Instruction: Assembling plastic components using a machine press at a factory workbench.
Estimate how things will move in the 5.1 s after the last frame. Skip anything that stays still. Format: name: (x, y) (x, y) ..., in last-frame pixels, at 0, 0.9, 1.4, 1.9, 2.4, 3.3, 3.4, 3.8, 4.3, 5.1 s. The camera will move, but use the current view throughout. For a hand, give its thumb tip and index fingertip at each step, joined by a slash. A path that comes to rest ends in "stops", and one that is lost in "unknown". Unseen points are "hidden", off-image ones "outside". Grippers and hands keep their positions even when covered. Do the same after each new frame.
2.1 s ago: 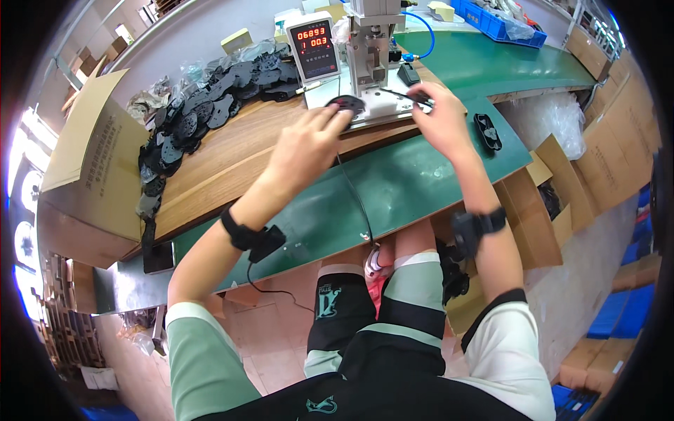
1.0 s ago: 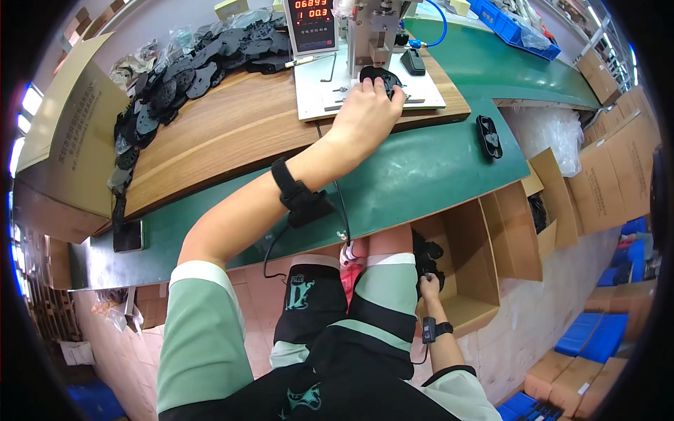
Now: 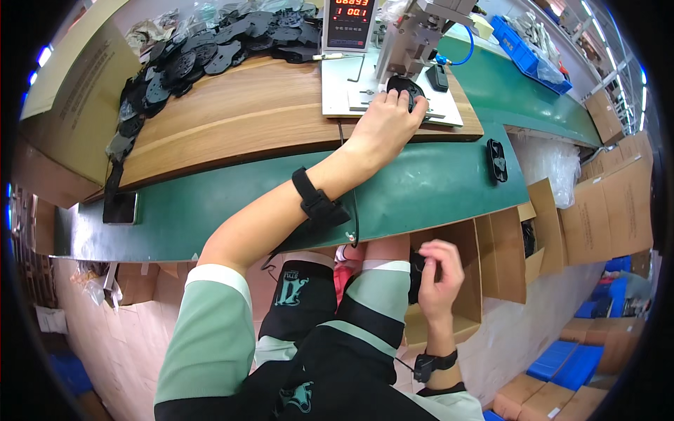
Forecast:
black plastic plate: (406, 93) (411, 98) (409, 97) (409, 99) (409, 99) (461, 213) (452, 251) (417, 289) hidden hidden
black plastic plate: hidden hidden hidden (185, 78) (237, 108) (396, 106) (403, 101) (406, 95) (412, 97) (405, 102)
left hand: (398, 121)/(412, 99) (290, 90)/(281, 59) (209, 97)/(201, 88) (197, 85)/(191, 86) (221, 87)/(216, 87) (384, 132)/(412, 118) (396, 126)/(420, 113) (395, 119)/(417, 105) (400, 122)/(422, 98) (398, 126)/(421, 84)
right hand: (429, 257)/(426, 248) (419, 118)/(417, 103) (418, 119)/(417, 105) (417, 119)/(417, 104) (416, 122)/(416, 105) (458, 227)/(464, 214) (453, 262)/(459, 249) (417, 290)/(419, 286) (412, 282)/(413, 277) (414, 124)/(413, 102)

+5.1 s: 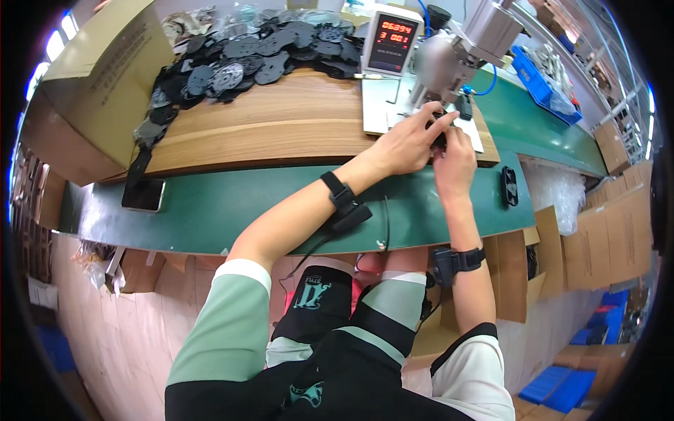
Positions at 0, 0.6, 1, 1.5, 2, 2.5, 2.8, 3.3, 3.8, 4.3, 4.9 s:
black plastic plate: (435, 126) (431, 120) (432, 121) (448, 119) (442, 289) (414, 299) hidden hidden hidden hidden hidden
black plastic plate: hidden hidden (215, 74) (411, 103) (435, 119) (431, 119) (440, 121) (436, 122) (438, 125) (434, 123) (432, 121)
black plastic plate: hidden hidden hidden hidden hidden hidden hidden hidden hidden (248, 106) (265, 127)
left hand: (427, 147)/(452, 113) (214, 102)/(226, 69) (219, 81)/(223, 61) (392, 120)/(415, 112) (423, 139)/(446, 132) (419, 140)/(441, 129) (432, 144)/(453, 128) (428, 147)/(454, 123) (372, 127)/(385, 95) (247, 127)/(249, 111) (266, 119)/(264, 111)
right hand: (440, 147)/(441, 127) (430, 145)/(435, 129) (431, 144)/(435, 129) (454, 134)/(453, 120) (446, 304)/(453, 296) (411, 302)/(412, 300) (411, 299)/(411, 295) (457, 186)/(467, 159) (442, 144)/(442, 129) (435, 145)/(438, 129) (437, 140)/(436, 127)

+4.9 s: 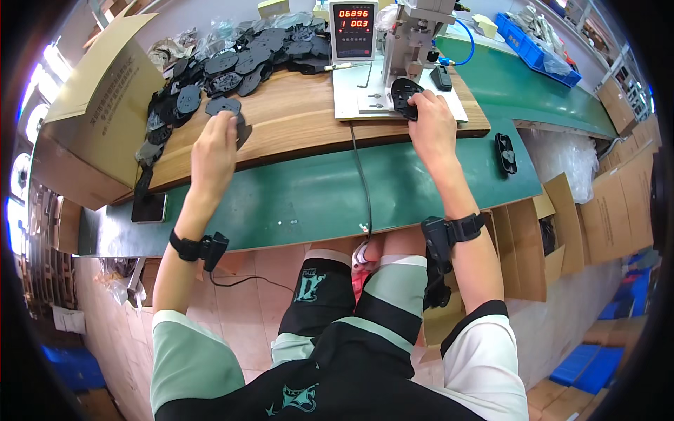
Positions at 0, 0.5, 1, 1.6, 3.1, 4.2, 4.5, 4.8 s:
black plastic plate: (406, 98) (457, 212) (437, 281) hidden hidden hidden hidden hidden
black plastic plate: (239, 131) (405, 101) (403, 93) (409, 95) (410, 98) (410, 99) (414, 99) (465, 172)
black plastic plate: (221, 106) (221, 106) (221, 106) (221, 106) (223, 108) (291, 99) (324, 86) (402, 104)
left hand: (239, 123)/(237, 117) (413, 128)/(416, 107) (404, 116)/(420, 101) (416, 119)/(421, 104) (232, 102)/(198, 96) (293, 107)/(296, 91) (316, 108)/(329, 89) (391, 130)/(415, 117)
right hand: (415, 116)/(412, 103) (459, 221)/(464, 212) (444, 287)/(446, 282) (421, 290)/(419, 289) (420, 117)/(415, 97) (421, 118)/(416, 99) (423, 115)/(420, 100) (465, 184)/(467, 171)

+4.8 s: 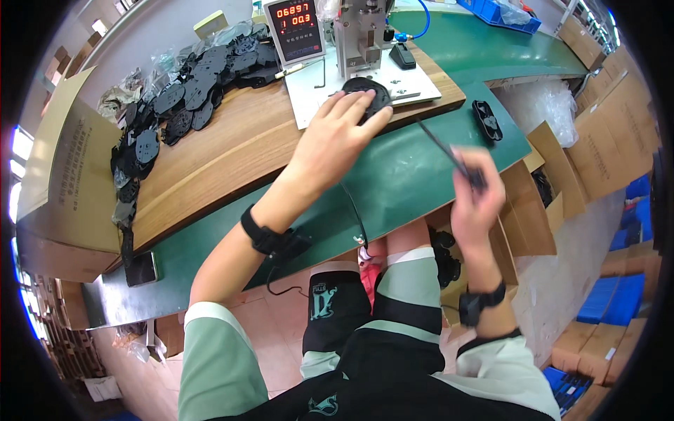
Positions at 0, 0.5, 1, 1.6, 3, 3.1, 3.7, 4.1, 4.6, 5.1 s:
black plastic plate: (453, 156) (449, 265) hidden hidden hidden hidden hidden hidden hidden hidden
black plastic plate: (366, 98) (377, 81) (371, 78) (364, 80) (371, 86) (372, 88) (492, 210) (446, 259) hidden hidden
black plastic plate: hidden hidden hidden hidden (206, 141) (211, 139) (368, 85) stops
left hand: (361, 128)/(385, 107) (379, 109)/(395, 88) (378, 110)/(391, 86) (382, 110)/(387, 58) (193, 161)/(193, 141) (201, 157)/(204, 138) (357, 112)/(388, 82) (372, 106)/(384, 86) (369, 109)/(382, 87) (364, 112)/(374, 83)
right hand: (455, 168)/(455, 155) (450, 272)/(452, 270) (430, 269)/(431, 267) (399, 127)/(392, 96) (376, 100)/(369, 93) (377, 99)/(370, 92) (489, 216)/(497, 207) (450, 266)/(452, 260) (428, 273)/(428, 271) (465, 224)/(467, 213)

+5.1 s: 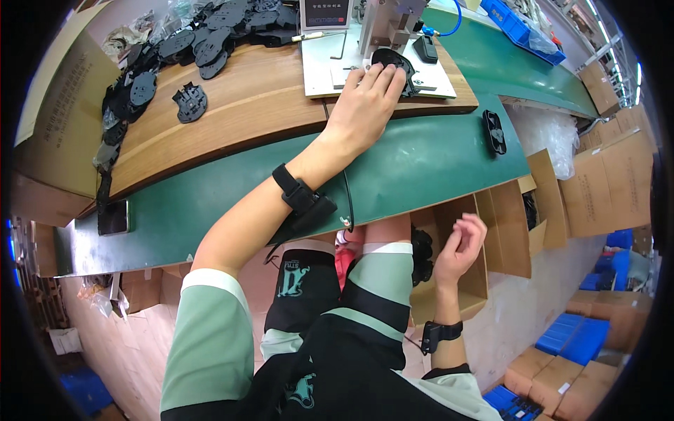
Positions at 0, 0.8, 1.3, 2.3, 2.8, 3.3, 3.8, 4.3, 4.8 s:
black plastic plate: (393, 69) (399, 73) (400, 73) (417, 77) (437, 256) hidden hidden hidden hidden
black plastic plate: (191, 102) (191, 102) (279, 102) (309, 84) (397, 66) (401, 68) (387, 68) (389, 72) (391, 73)
black plastic plate: hidden hidden hidden hidden hidden hidden hidden (208, 66) (213, 44)
left hand: (379, 96)/(396, 69) (241, 83)/(225, 67) (274, 104)/(272, 92) (300, 106)/(310, 86) (386, 94)/(407, 79) (390, 97)/(410, 78) (392, 97)/(405, 76) (395, 99)/(420, 51) (236, 40)/(208, 30)
right hand: (452, 229)/(457, 218) (404, 90)/(403, 75) (408, 90)/(406, 74) (418, 99)/(423, 82) (434, 261)/(440, 254) (406, 268)/(408, 267) (422, 244)/(419, 241) (408, 102)/(407, 72) (403, 98)/(401, 79)

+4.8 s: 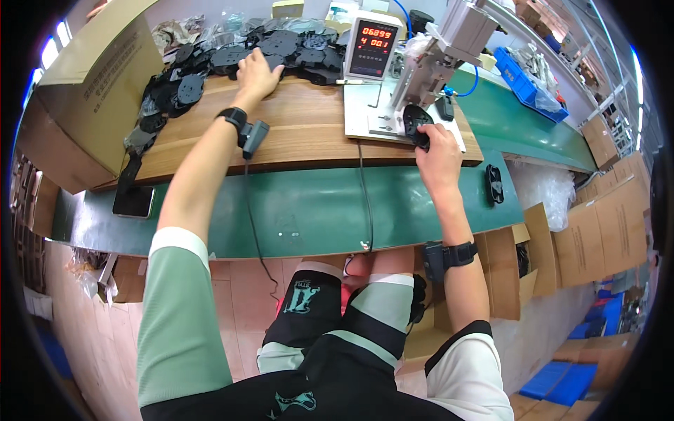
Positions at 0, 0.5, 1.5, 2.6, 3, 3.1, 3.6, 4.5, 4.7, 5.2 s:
black plastic plate: (418, 125) (419, 125) (445, 286) hidden hidden hidden hidden hidden hidden hidden
black plastic plate: (265, 66) (299, 75) (428, 125) (425, 123) (424, 128) (420, 127) (421, 124) (431, 126) (446, 175) (419, 299)
black plastic plate: hidden hidden (272, 83) (272, 83) (272, 83) (272, 83) (270, 71) (297, 136) (369, 132) (425, 122)
left hand: (283, 67)/(259, 51) (308, 82)/(296, 65) (413, 145)/(434, 135) (413, 146)/(438, 123) (414, 145)/(437, 112) (391, 127)/(406, 98) (276, 76)/(257, 57) (282, 151)/(296, 127) (339, 152)/(367, 133) (407, 138)/(426, 126)
right hand: (423, 147)/(424, 130) (422, 148)/(423, 131) (442, 289)/(446, 282) (424, 257)/(424, 252) (423, 148)/(424, 128) (421, 146)/(421, 128) (423, 146)/(420, 130) (429, 142)/(428, 127) (438, 194)/(447, 178) (420, 307)/(423, 300)

